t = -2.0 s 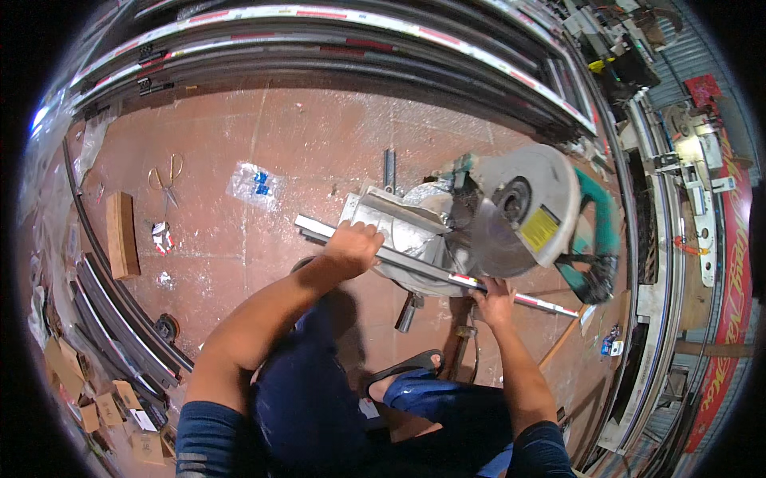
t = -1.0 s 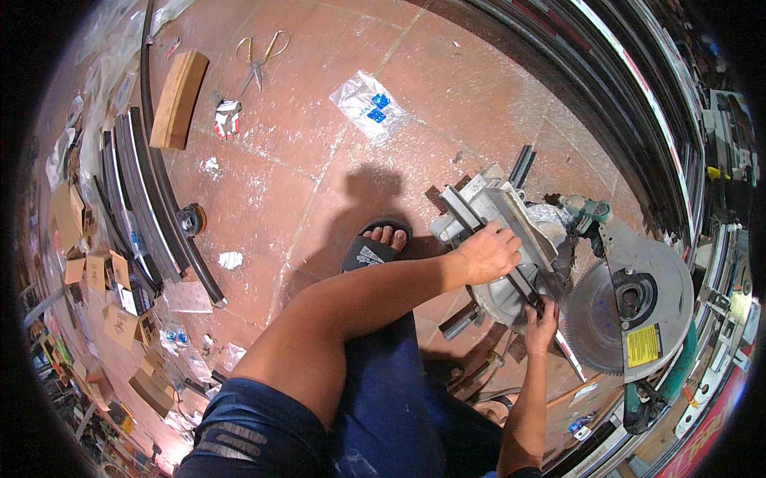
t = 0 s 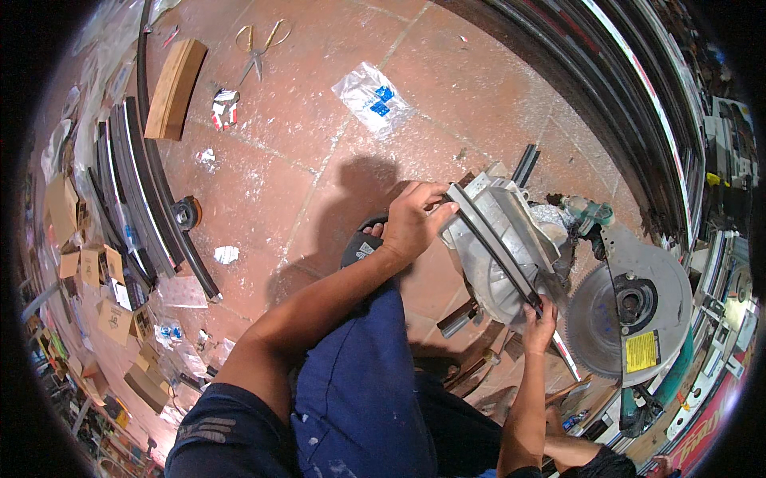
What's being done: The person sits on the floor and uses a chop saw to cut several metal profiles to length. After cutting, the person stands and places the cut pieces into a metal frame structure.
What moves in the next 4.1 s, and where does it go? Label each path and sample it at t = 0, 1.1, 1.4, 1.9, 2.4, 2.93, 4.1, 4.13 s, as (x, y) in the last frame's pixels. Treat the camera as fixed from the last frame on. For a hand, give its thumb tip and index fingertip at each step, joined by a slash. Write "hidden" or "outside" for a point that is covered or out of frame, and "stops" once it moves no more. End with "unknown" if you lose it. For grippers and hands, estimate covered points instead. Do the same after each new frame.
left hand: (453, 209)/(446, 190) (457, 207)/(445, 189) (456, 206)/(444, 190) (456, 211)/(444, 191) (503, 272)/(507, 264) (500, 272)/(507, 261) (502, 271)/(503, 266) (502, 271)/(503, 266)
right hand: (526, 307)/(539, 296) (526, 307)/(541, 296) (526, 306)/(540, 295) (526, 305)/(540, 294) (524, 306)/(538, 296) (525, 311)/(538, 306) (400, 329)/(409, 316) (405, 331)/(413, 315)

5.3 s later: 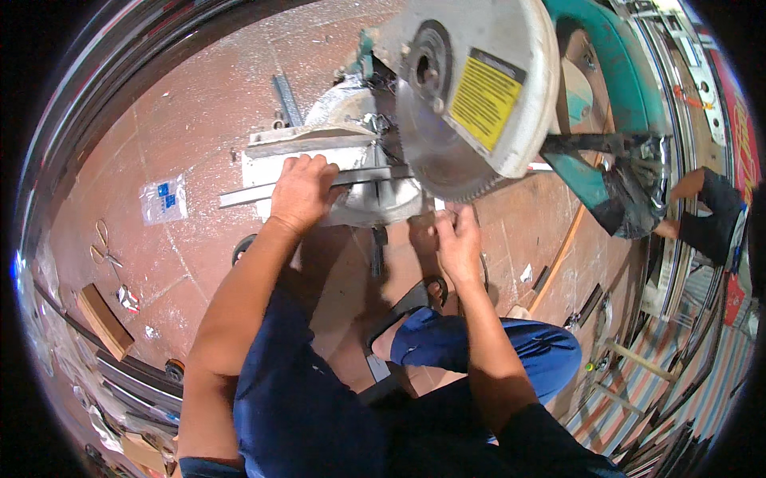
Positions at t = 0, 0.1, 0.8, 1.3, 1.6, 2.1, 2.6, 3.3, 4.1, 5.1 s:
short grey metal profile: (321, 180) (320, 182) (324, 180) (323, 179) (321, 179) (322, 180) (320, 181) (287, 271) (287, 263) (287, 263)
long metal profile with red and white film: (401, 174) (392, 173) (392, 172) (391, 170) (390, 170) (392, 171) (388, 170) (394, 169) (352, 164) (374, 151)
small flat metal blade: (439, 206) (439, 205) (432, 201) hidden hidden hidden (429, 222) (395, 275) stops
left hand: (339, 191)/(332, 177) (337, 190)/(330, 174) (336, 190)/(331, 172) (338, 189)/(330, 175) (337, 188)/(330, 174) (336, 189)/(331, 172) (339, 189)/(330, 176) (308, 293)/(309, 271) (266, 191)/(240, 174) (295, 168)/(249, 145)
right hand: (441, 212)/(444, 208) (437, 208)/(444, 197) (431, 208)/(436, 206) (438, 201)/(440, 185) (433, 199)/(432, 184) (435, 203)/(435, 189) (443, 229)/(440, 222) (428, 261)/(432, 259) (706, 193)/(683, 161) (698, 193)/(658, 144)

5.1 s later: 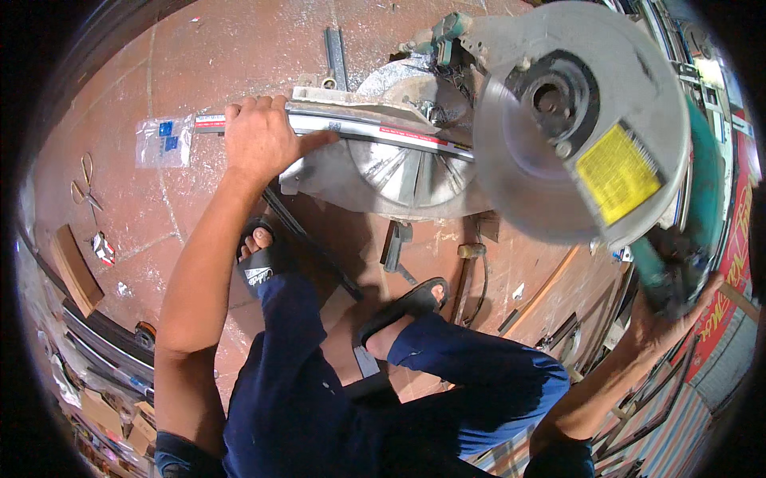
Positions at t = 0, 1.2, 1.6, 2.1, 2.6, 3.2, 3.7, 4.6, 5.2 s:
chop saw with green handle: (580, 129) (517, 162) (512, 162) (513, 161) (512, 162) (512, 162) (511, 162) (508, 160) (502, 161)
right hand: (713, 286)/(695, 234) (564, 273)/(581, 259) (559, 274)/(572, 261) (559, 274)/(574, 260) (555, 273)/(578, 259) (557, 274)/(570, 264) (553, 274)/(567, 262) (551, 273)/(563, 263) (542, 270)/(563, 260)

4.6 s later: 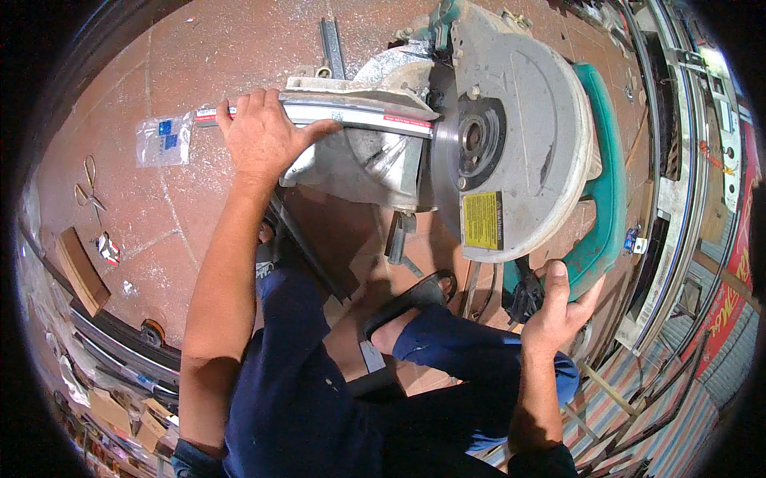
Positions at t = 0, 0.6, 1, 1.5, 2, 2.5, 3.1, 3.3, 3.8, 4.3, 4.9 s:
long metal profile with red and white film: (410, 124) (415, 126) (424, 127) (425, 126) (531, 154) stops
short grey profile with red and white film: hidden hidden hidden hidden (302, 136) (163, 256) (121, 358) (132, 361) (144, 350) (149, 348) (149, 335)
chop saw with green handle: (511, 143) (505, 145) (503, 138) (492, 136) (538, 111) (574, 49) (575, 39) (573, 35) (568, 38) (580, 45) (593, 54)
left hand: (334, 125)/(272, 90) (338, 130)/(282, 91) (345, 129)/(287, 100) (344, 129)/(290, 100) (314, 155)/(270, 128) (169, 299)/(145, 302) (123, 393)/(98, 385) (139, 391)/(112, 373) (150, 384)/(123, 357) (155, 383)/(127, 354) (154, 369)/(130, 342)
right hand: (561, 262)/(573, 251) (551, 259)/(573, 248) (539, 256)/(563, 244) (516, 249)/(545, 241) (644, 236)/(627, 226) (722, 208)/(707, 155) (712, 188)/(710, 145) (714, 172)/(703, 144) (715, 166)/(702, 148) (731, 190)/(714, 153) (729, 234)/(723, 160)

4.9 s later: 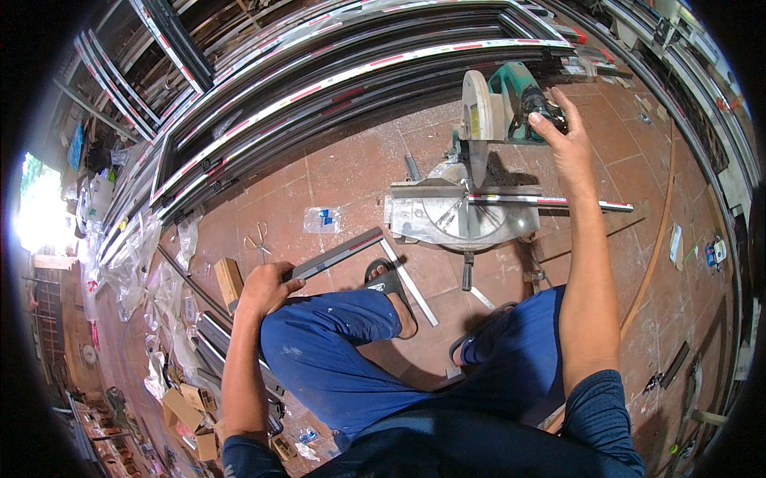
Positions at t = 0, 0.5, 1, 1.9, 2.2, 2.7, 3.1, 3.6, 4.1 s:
short grey profile with red and white film: (309, 268) (391, 234) (382, 237) (320, 233) (313, 221) (303, 227) (304, 218) stops
left hand: (301, 283)/(292, 272) (390, 243)/(391, 233) (376, 233)/(371, 240) (322, 248)/(311, 248) (311, 241)/(304, 240) (304, 242)/(294, 241) (310, 228)/(302, 233) stops
right hand: (531, 113)/(553, 91) (533, 118)/(559, 98) (533, 125)/(557, 104) (538, 245)/(535, 247) (435, 324)/(443, 321) (425, 321)/(435, 307) (420, 307)/(425, 315) (424, 305)/(432, 312) (420, 312)/(430, 318)

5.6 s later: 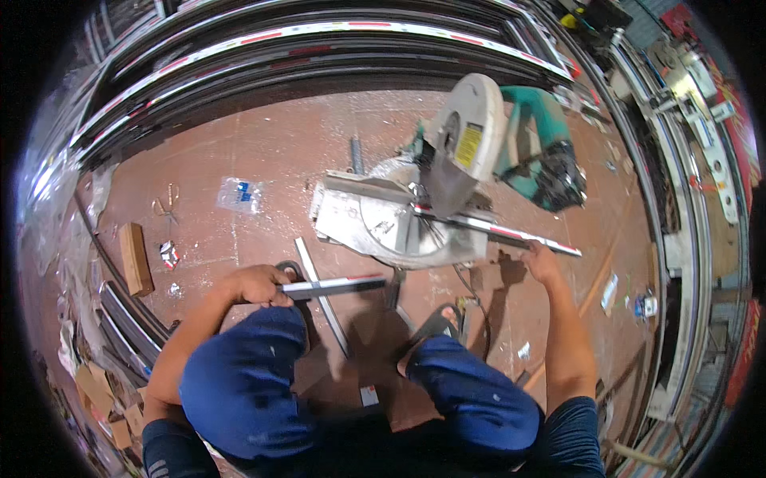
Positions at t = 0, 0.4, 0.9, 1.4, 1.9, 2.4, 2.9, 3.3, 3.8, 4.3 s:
long metal profile with red and white film: (503, 232) (485, 234) (425, 241) (409, 234) (395, 234) (384, 227) (396, 232) (377, 229) stops
short grey profile with red and white film: (299, 290) (301, 314) (306, 320) (326, 294) (327, 240) (345, 223) (362, 222) (356, 221) stops
left hand: (285, 306)/(282, 300) (298, 326)/(296, 317) (300, 328)/(303, 321) (324, 306)/(312, 298) (319, 254)/(317, 230) (334, 230)/(341, 215) (333, 225)/(318, 199) (301, 221)/(285, 209) (301, 223)/(287, 210) (298, 214)/(287, 208)
right hand: (519, 258)/(525, 246) (503, 246)/(506, 233) (472, 256)/(479, 240) (468, 259)/(474, 242) (450, 257)/(453, 238) (432, 259)/(442, 233) (429, 249)/(436, 235) stops

